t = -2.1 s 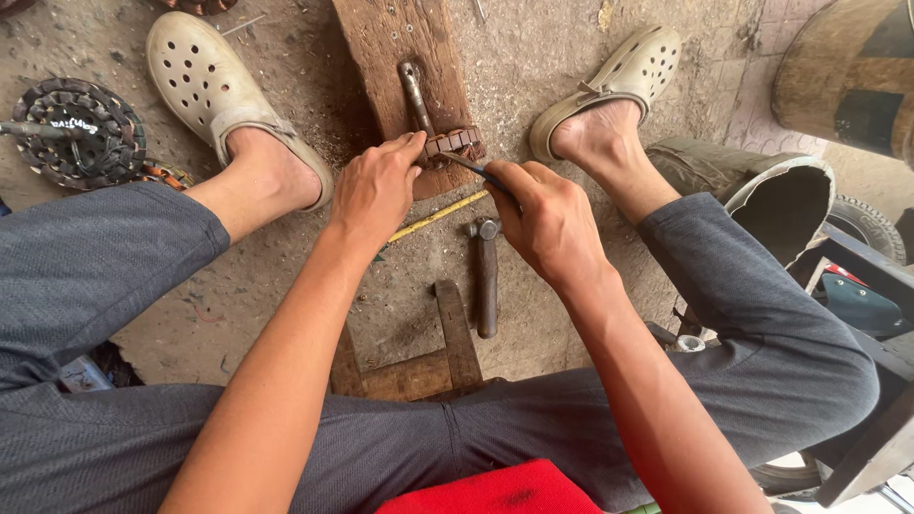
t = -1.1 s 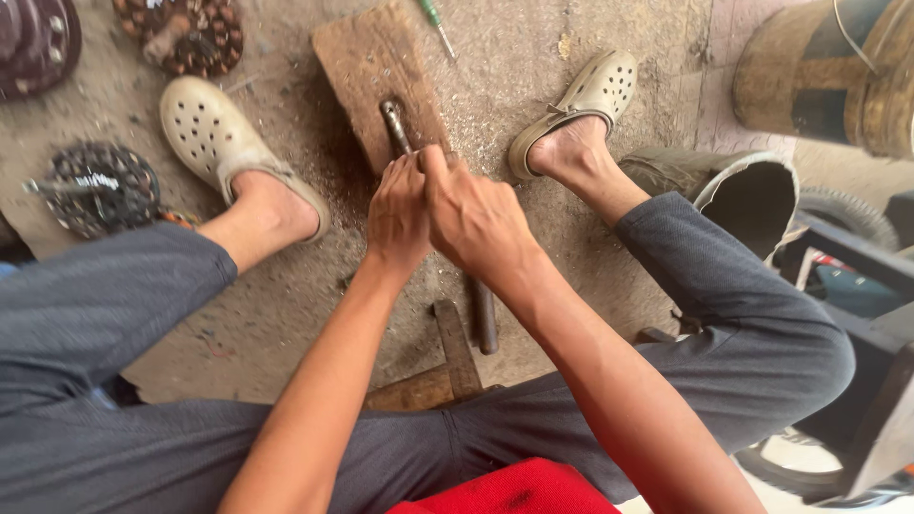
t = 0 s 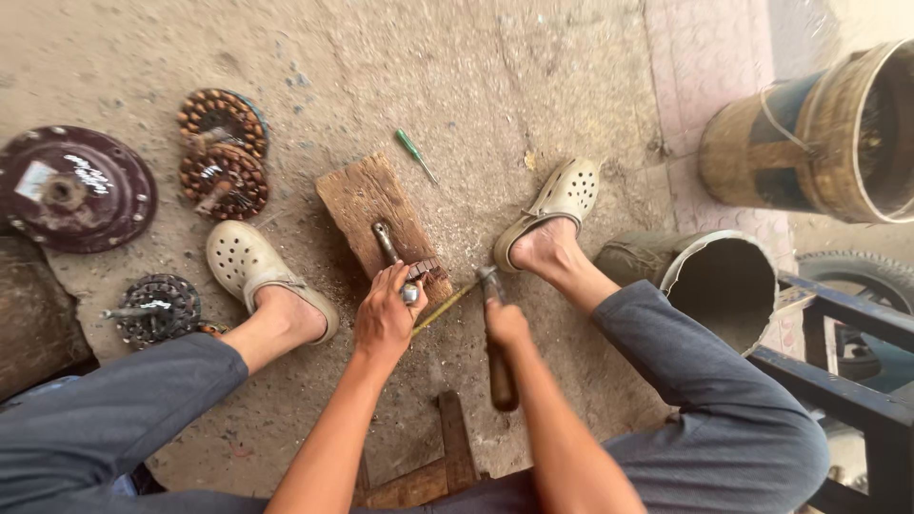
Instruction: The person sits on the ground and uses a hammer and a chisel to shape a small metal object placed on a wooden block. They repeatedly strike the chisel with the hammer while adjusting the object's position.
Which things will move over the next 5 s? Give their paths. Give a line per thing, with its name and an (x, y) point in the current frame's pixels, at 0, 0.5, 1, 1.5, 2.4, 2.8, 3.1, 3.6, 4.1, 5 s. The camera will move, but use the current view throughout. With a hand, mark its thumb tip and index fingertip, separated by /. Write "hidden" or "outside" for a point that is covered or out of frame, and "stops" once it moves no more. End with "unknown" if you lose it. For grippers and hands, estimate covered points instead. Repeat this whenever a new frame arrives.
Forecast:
wooden-handled ball-peen hammer: (497, 336) (517, 357) (466, 400) (528, 396) (470, 356) (484, 311) (423, 343) stops
blue-handled flat chisel: (410, 293) (420, 286) (423, 281) (425, 276) (414, 276) (414, 276) (424, 281) (424, 263) (414, 273) (444, 304)
small rusty stator with shaft: (420, 271) (424, 276) (397, 267) (424, 266) (400, 264) (414, 270) (414, 269) (404, 276) (403, 277) (405, 269)
left hand: (418, 284)/(401, 267) (436, 292)/(413, 264) (424, 297)/(412, 280) (431, 294)/(405, 262) (424, 283)/(402, 255) (426, 283)/(400, 261) (420, 285)/(409, 263) (388, 288)/(394, 267) (390, 287)/(394, 266) (401, 285)/(379, 263)
right hand: (488, 293)/(487, 315) (513, 420)/(516, 396) (489, 503)/(502, 443) (491, 468)/(498, 448) (476, 406)/(488, 408) (484, 327)/(509, 318) (431, 306)/(437, 261) (431, 265)/(425, 258) (420, 273)/(419, 275) (464, 304)/(459, 305)

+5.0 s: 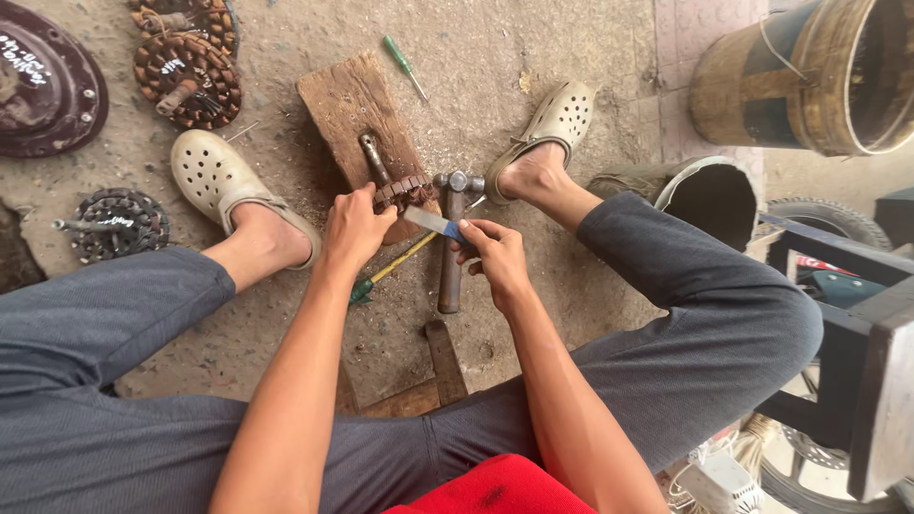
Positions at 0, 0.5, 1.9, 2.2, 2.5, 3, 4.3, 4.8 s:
wooden-handled ball-peen hammer: (453, 246) (453, 246) (453, 246) (453, 246) (453, 246) (466, 224) (474, 279) (527, 270)
blue-handled flat chisel: (444, 227) (441, 237) (409, 217) (407, 221) (405, 223) (404, 218) (416, 214) (413, 203)
small rusty stator with shaft: (403, 191) (406, 196) (405, 195) (415, 192) (419, 176) (429, 163) (404, 192) (417, 187)
left hand: (399, 207)/(374, 185) (393, 209)/(382, 191) (398, 220)/(391, 213) (386, 210)/(397, 176) (388, 208)/(399, 181) (403, 202)/(405, 169) (408, 203)/(419, 170) (399, 219)/(404, 204)
right hand: (466, 226)/(458, 230) (449, 249)/(447, 242) (429, 242)/(418, 230) (403, 243)/(401, 236) (418, 234)/(414, 202) (445, 266)/(465, 277) (494, 339)/(500, 348) (498, 368)/(501, 366)

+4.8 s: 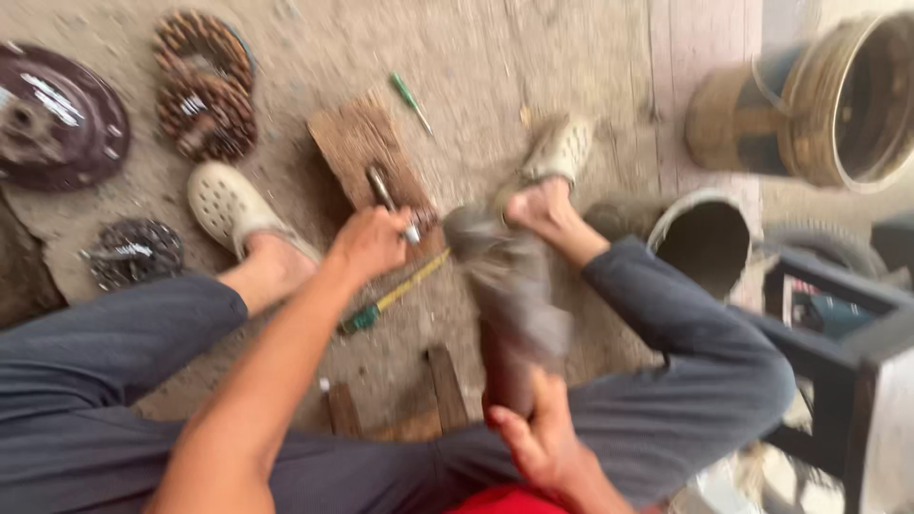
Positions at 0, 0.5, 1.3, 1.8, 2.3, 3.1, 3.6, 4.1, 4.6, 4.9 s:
wooden-handled ball-peen hammer: (510, 321) (474, 340) (521, 297) (541, 289) (548, 297) (479, 320) (516, 331) (489, 349) (473, 344) (485, 347)
blue-handled flat chisel: (411, 233) (416, 259) (407, 220) (363, 187) (390, 228) (405, 228) (414, 228) (415, 259) (413, 253) (412, 249)
small rusty stator with shaft: (414, 221) (411, 246) (420, 229) (432, 230) (432, 230) (423, 218) (398, 205) (403, 236) (413, 233) (400, 229)
left hand: (397, 249)/(402, 234) (397, 246)/(408, 223) (415, 234)/(398, 229) (366, 180)/(367, 174) (405, 222)/(393, 220) (415, 234)/(403, 205) (413, 228)/(404, 211) (416, 219)/(410, 202) (406, 246)/(405, 214) (403, 245)/(406, 216)
right hand: (486, 406)/(491, 402) (478, 379)/(481, 386) (515, 325)/(510, 346) (527, 320)/(510, 341) (526, 317)/(509, 338) (478, 381)/(491, 381) (488, 393)/(487, 396) (478, 379)/(481, 391) (468, 390)/(482, 399) (472, 392)/(482, 398)

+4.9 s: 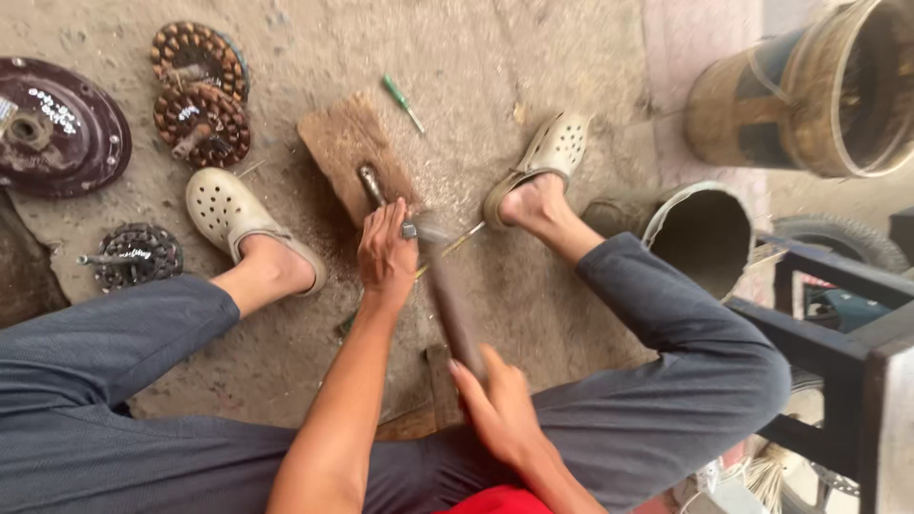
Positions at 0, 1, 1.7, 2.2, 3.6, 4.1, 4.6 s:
wooden-handled ball-peen hammer: (457, 314) (509, 250) (489, 215) stops
blue-handled flat chisel: (408, 230) (339, 215) (451, 255) (444, 216) (408, 219) (412, 213) (399, 213)
small rusty stator with shaft: (396, 210) (390, 201) (390, 201) (394, 200) (399, 194) (394, 191) (387, 196)
left hand: (400, 226)/(401, 196) (360, 209)/(362, 220) (416, 269)/(410, 261) (370, 219)/(367, 188) (393, 219)/(371, 179) (367, 204)/(373, 176) (361, 201)/(368, 180)
right hand: (460, 366)/(473, 373) (476, 279)/(487, 293) (450, 259)/(448, 248) (452, 223)/(452, 212) (418, 233)/(415, 221) (414, 222)/(417, 226) (413, 225)/(414, 229)

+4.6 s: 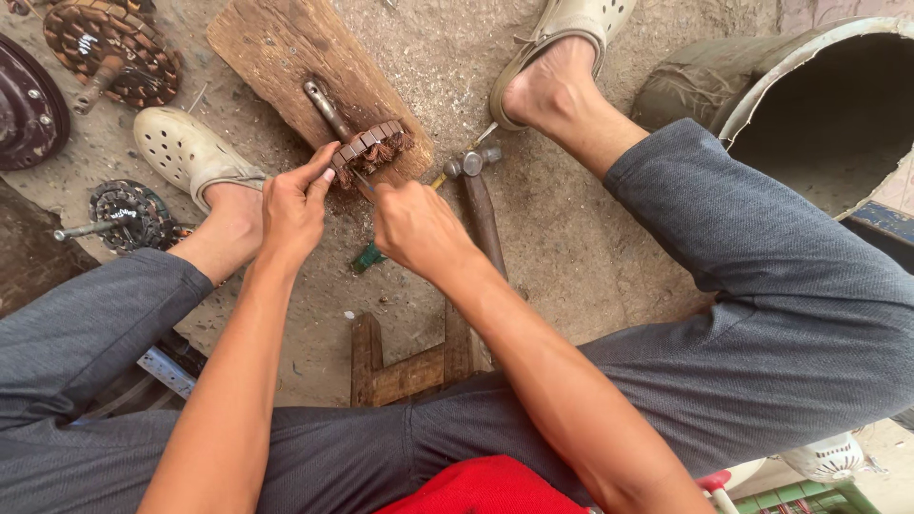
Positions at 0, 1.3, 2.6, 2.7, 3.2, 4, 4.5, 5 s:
wooden-handled ball-peen hammer: (483, 221) (483, 221) (457, 269) (475, 278) (535, 226) (470, 197) stops
blue-handled flat chisel: (366, 188) hidden (392, 184) (394, 193) (380, 184) (461, 276) (487, 298) (502, 298)
small rusty stator with shaft: (368, 148) (363, 148) (393, 164) (391, 174) (386, 165) (375, 167) (391, 148) (404, 159)
left hand: (329, 169)/(333, 139) (395, 187)/(387, 137) (401, 196)/(379, 132) (401, 199)/(379, 137) (390, 181)/(364, 134) (460, 290)/(435, 279) (380, 179)/(374, 144) (378, 164)/(381, 159)
right hand: (386, 200)/(391, 204) (370, 174)/(383, 133) (480, 337)/(504, 307) (478, 337)/(501, 298) (508, 296)/(523, 261) (449, 297)/(459, 283) (510, 324)/(506, 299) (515, 315)/(512, 286)

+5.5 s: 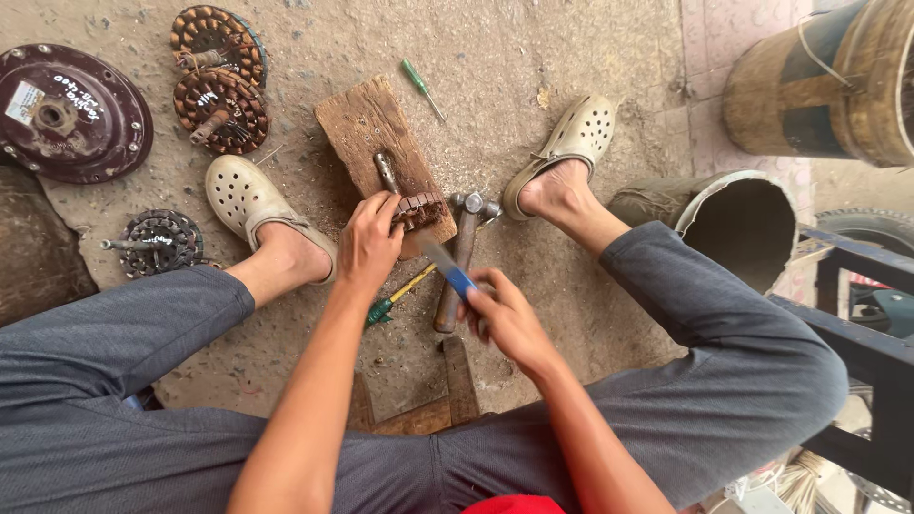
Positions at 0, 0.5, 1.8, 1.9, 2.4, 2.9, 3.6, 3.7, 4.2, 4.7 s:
wooden-handled ball-peen hammer: (461, 254) (461, 254) (461, 254) (461, 254) (461, 254) (461, 254) (471, 253) (481, 250) (508, 225) (509, 257)
blue-handled flat chisel: (450, 270) (439, 257) (424, 243) (431, 239) (418, 205) (412, 200) (413, 205) (407, 213) (427, 205) (453, 202)
small rusty stator with shaft: (416, 208) (413, 209) (415, 209) (409, 208) (409, 208) (414, 200) (443, 185) (442, 190) (437, 206) (435, 197)
left hand: (401, 224)/(395, 193) (402, 219)/(404, 195) (421, 238)/(387, 183) (416, 255)/(373, 195) (366, 242)/(333, 206) (432, 212)/(420, 211) (430, 203)/(439, 186) (425, 207)/(435, 191) (429, 210)/(420, 219) (440, 215)/(441, 197)
right hand: (473, 292)/(466, 287) (454, 270)/(450, 270) (440, 276)/(432, 254) (441, 269)/(433, 248) (416, 199)/(425, 201) (415, 206)/(420, 201) (448, 275)/(473, 283) (465, 266)/(483, 277) (516, 298)/(529, 291) (511, 326)/(530, 313)

